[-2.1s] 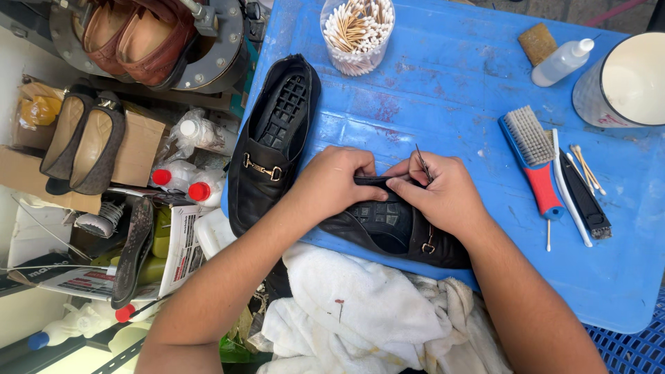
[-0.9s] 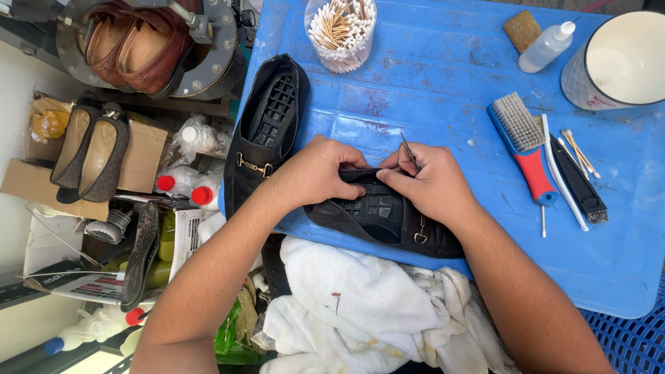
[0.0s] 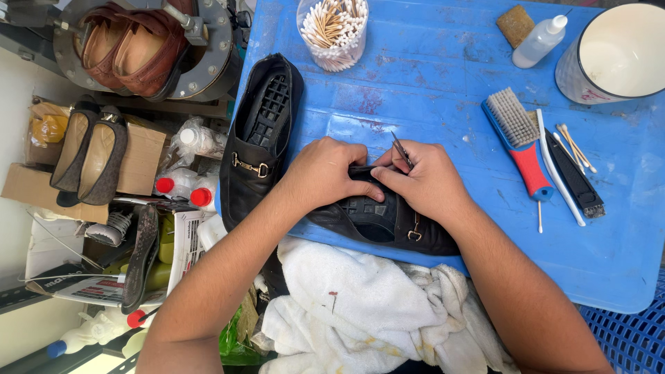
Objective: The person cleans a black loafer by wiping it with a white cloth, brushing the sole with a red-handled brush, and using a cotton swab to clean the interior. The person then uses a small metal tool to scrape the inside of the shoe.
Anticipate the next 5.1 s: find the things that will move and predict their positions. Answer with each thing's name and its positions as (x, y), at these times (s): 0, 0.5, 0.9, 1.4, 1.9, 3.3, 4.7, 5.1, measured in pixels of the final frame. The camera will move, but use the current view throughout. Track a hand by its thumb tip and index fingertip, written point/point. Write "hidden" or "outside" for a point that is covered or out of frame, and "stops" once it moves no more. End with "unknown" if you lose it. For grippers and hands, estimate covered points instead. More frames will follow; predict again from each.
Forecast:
left hand: (378, 195)/(357, 171) (376, 199)/(355, 171) (369, 190)/(354, 172) (368, 187)/(359, 172) (372, 194)/(360, 170) (351, 193)/(349, 191) (361, 202)/(356, 190) (363, 194)/(359, 192)
right hand: (376, 173)/(399, 177) (378, 171)/(404, 172) (378, 171)/(413, 172) (380, 172)/(401, 172) (379, 170)/(414, 171) stops

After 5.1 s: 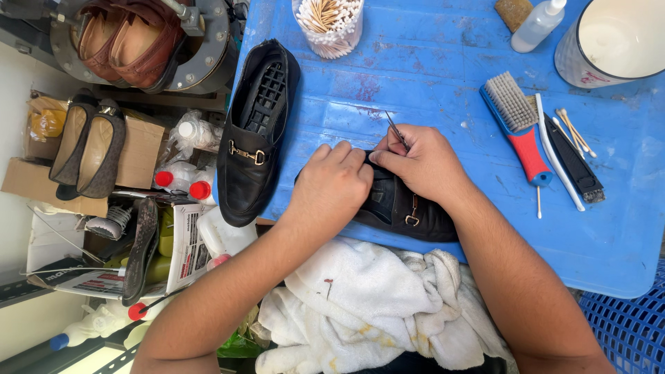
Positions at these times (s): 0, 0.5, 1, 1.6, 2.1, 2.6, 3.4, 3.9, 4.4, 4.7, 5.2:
left hand: (360, 182)/(356, 181) (363, 196)/(359, 183) (259, 237)/(255, 208) (359, 179)/(361, 143) (365, 183)/(358, 159) (371, 180)/(360, 158) (360, 186)/(364, 157) (362, 186)/(359, 164) (358, 183)/(362, 164) (372, 186)/(364, 162) (361, 185)/(367, 162)

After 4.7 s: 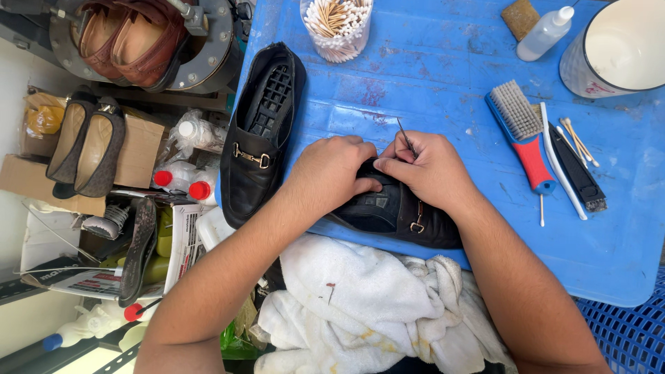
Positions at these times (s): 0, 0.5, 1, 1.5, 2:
left hand: (373, 191)/(365, 166) (363, 189)/(369, 166) (358, 176)/(372, 160) (365, 182)/(366, 163) (361, 183)/(366, 164)

